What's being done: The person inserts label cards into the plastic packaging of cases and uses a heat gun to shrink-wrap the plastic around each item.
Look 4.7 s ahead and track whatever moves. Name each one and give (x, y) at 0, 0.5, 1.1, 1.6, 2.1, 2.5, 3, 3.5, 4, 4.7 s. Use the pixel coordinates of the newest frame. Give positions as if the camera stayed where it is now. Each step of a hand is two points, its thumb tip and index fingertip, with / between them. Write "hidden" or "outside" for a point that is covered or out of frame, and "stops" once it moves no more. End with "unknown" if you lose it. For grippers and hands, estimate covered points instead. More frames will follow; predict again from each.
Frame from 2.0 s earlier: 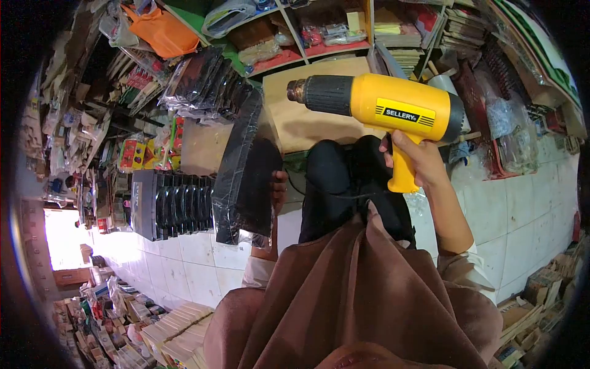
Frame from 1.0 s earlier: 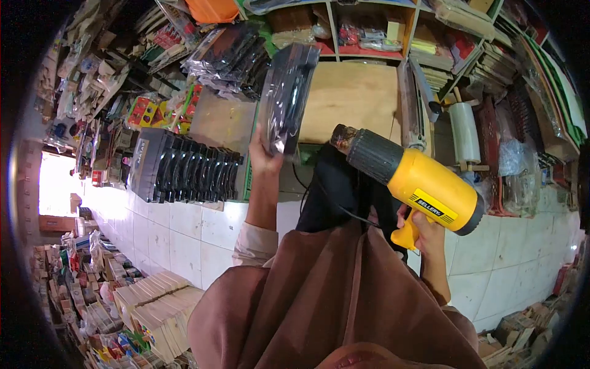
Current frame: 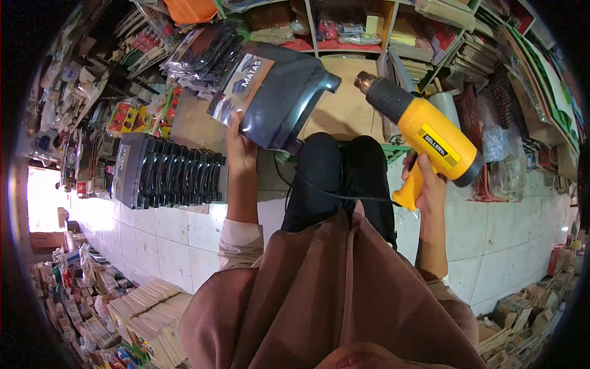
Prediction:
yellow heat gun: (424, 131) (373, 155) (403, 140) (415, 116) (391, 171) (389, 165) (369, 113) (326, 83) (324, 85) (322, 88)
black MATAS case in plastic wrap: (275, 96) (275, 98) (273, 106) (274, 98) (301, 84) (268, 91) (234, 106) (237, 126) (253, 154) (269, 158)
thin green stick: (372, 121) (372, 121) (372, 121) (372, 121) (372, 121) (372, 121) (372, 121) (372, 121) (372, 121) (364, 108)
left hand: (233, 113)/(248, 109) (258, 103)/(252, 94) (269, 120)/(260, 99) (252, 125)/(238, 106) (267, 94)/(280, 94) (282, 110)/(296, 102) (261, 118)/(286, 107) (259, 139)/(276, 129) (250, 158)/(266, 148) (275, 160)/(292, 155)
right hand: (418, 155)/(414, 151) (370, 186)/(370, 174) (398, 170)/(401, 159) (412, 138)/(411, 135) (394, 196)/(391, 191) (392, 192)/(391, 180) (369, 131)/(369, 132) (323, 101)/(335, 93) (318, 101)/(330, 93) (367, 116)/(370, 111)

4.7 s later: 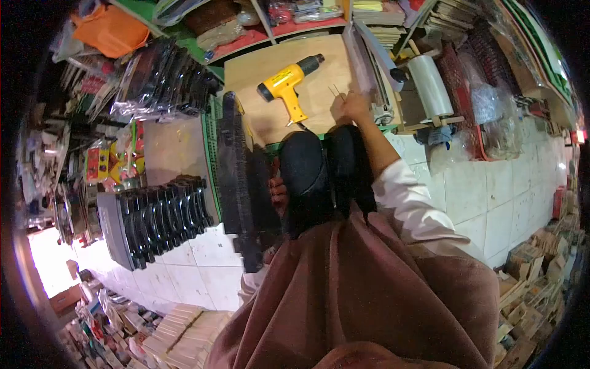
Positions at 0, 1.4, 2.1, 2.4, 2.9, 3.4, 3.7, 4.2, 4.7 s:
black MATAS case in plastic wrap: (247, 183) (241, 221) (313, 193) (309, 196) (309, 190) (308, 191) (307, 191) (304, 192) (298, 200)
thin green stick: (338, 93) (345, 151) (368, 133) (353, 129) (352, 138) (349, 101) (334, 99) (347, 105) (347, 105)
left hand: (254, 183)/(270, 172) (267, 205)/(293, 203) (283, 188)/(278, 179) (332, 197)/(320, 167) (336, 200)/(324, 170) (337, 201)/(323, 169) (272, 177)/(253, 161) (273, 193)/(258, 167) (270, 201)/(253, 172)
right hand: (343, 100)/(346, 94) (321, 164)/(309, 166) (357, 140)/(355, 136) (344, 140)/(345, 139) (345, 145)/(346, 146) (349, 110)/(347, 105) (329, 103)/(330, 100) (282, 170)/(279, 165) (280, 161)/(285, 163)

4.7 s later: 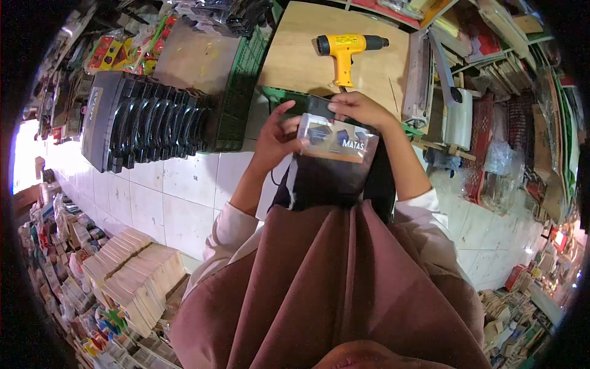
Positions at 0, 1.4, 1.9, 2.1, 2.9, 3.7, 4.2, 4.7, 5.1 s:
black MATAS case in plastic wrap: (332, 155) (369, 150) (376, 139) (374, 137) (373, 128) (356, 139) (322, 102) (276, 106) (275, 107)
left hand: (307, 143)/(299, 106) (338, 164)/(337, 131) (341, 152)/(340, 125) (345, 155)/(341, 125) (342, 138)/(340, 124) (317, 144)/(314, 140) (288, 111)/(287, 101) (248, 127)/(248, 110) (246, 124)/(247, 108)
right hand: (330, 109)/(330, 114) (378, 166)/(389, 142) (427, 164)/(440, 138) (422, 164)/(440, 137) (409, 151)/(453, 103) (393, 156)/(394, 135) (334, 143)/(358, 107) (298, 162)/(289, 143) (338, 59)/(356, 55)

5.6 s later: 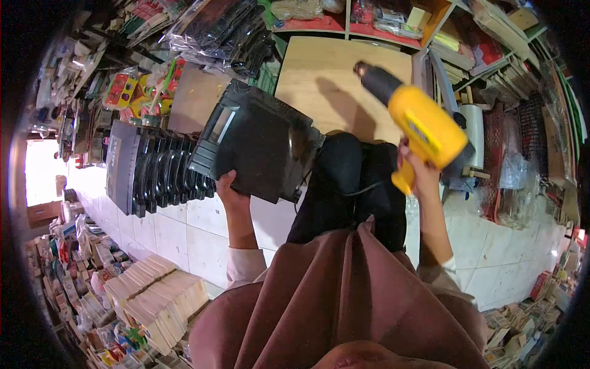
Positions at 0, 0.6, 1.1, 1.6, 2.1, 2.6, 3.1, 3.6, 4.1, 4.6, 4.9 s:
yellow heat gun: (417, 117) (378, 179) (391, 187) (416, 111) (384, 70) (382, 67) (379, 67) (386, 69) (435, 99) (425, 145) (417, 158)
black MATAS case in plastic wrap: (258, 141) (261, 147) (254, 144) (259, 107) (307, 88) stops
left hand: (232, 174)/(228, 154) (238, 189)/(237, 161) (229, 185)/(227, 161) (255, 135)/(245, 116) (334, 91)/(330, 69) (343, 105)/(332, 78) (197, 53)/(206, 65) (190, 35)/(209, 49) (220, 80)/(230, 87) (273, 167)/(275, 167) (265, 166)/(268, 166)
right hand: (401, 152)/(403, 139) (369, 205)/(372, 199) (381, 217)/(383, 206) (397, 139)/(402, 133) (376, 91)/(390, 86) (374, 85)/(388, 83) (369, 87)/(391, 77) (371, 86)/(387, 83) (418, 115)/(419, 110) (404, 150)/(403, 150) (395, 166)/(392, 165)

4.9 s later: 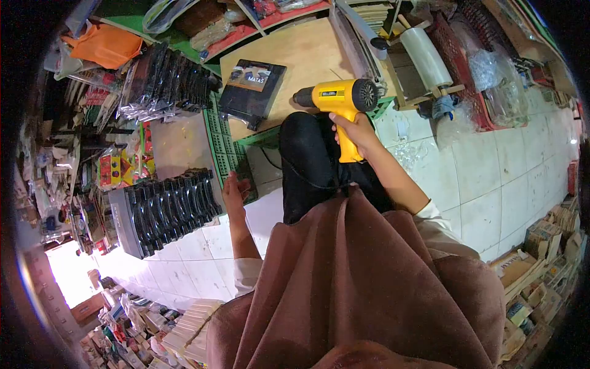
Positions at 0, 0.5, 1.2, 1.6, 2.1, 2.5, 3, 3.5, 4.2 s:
yellow heat gun: (336, 97) (342, 84) (313, 105) (323, 64) (294, 5) (303, 23) (312, 27) stops
black MATAS case in plastic wrap: (146, 81) (146, 81) (146, 81) (146, 81) (146, 81) (142, 83) (148, 85) (162, 97) (329, 171)
left hand: (230, 174)/(237, 173) (229, 174)/(236, 173) (221, 179)/(228, 175) (217, 170)/(226, 169) (185, 142)/(196, 141) (140, 103)/(153, 106) (147, 110)/(151, 111) (168, 131)/(168, 135) (298, 196)/(280, 177)
right hand: (332, 117)/(333, 118) (335, 102)/(336, 104) (309, 131)/(313, 132) (315, 82)/(318, 83) (306, 22)/(302, 30) (305, 37)/(302, 47) (311, 44)/(321, 50) (164, 58)/(171, 63) (371, 196)/(376, 189)

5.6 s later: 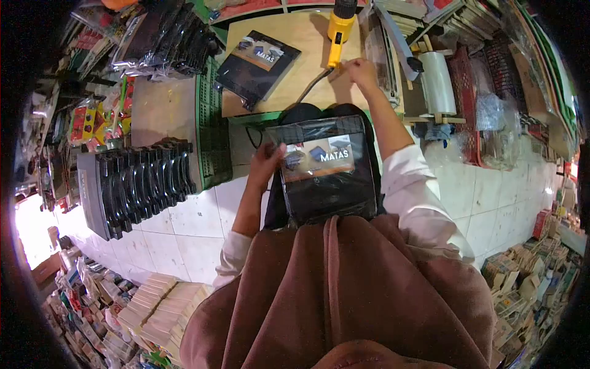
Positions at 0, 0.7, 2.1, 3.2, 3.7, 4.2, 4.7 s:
yellow heat gun: (341, 23) (360, 3) (326, 191) (335, 72) (345, 176) (351, 125) (380, 84)
black MATAS case in plastic wrap: (324, 171) (290, 158) (176, 138) (181, 143) (176, 143) (177, 155) (198, 156)
left hand: (282, 146)/(279, 146) (240, 159)/(245, 151) (199, 154)/(220, 134) (209, 155)/(233, 138) (204, 149)/(226, 130) (197, 162)/(232, 141) (218, 166)/(247, 147)
right hand: (342, 61)/(348, 67) (349, 23)/(346, 23) (337, 231)/(336, 206) (343, 121)/(338, 114) (358, 207)/(357, 185) (359, 158)/(356, 150) (393, 132)/(380, 120)

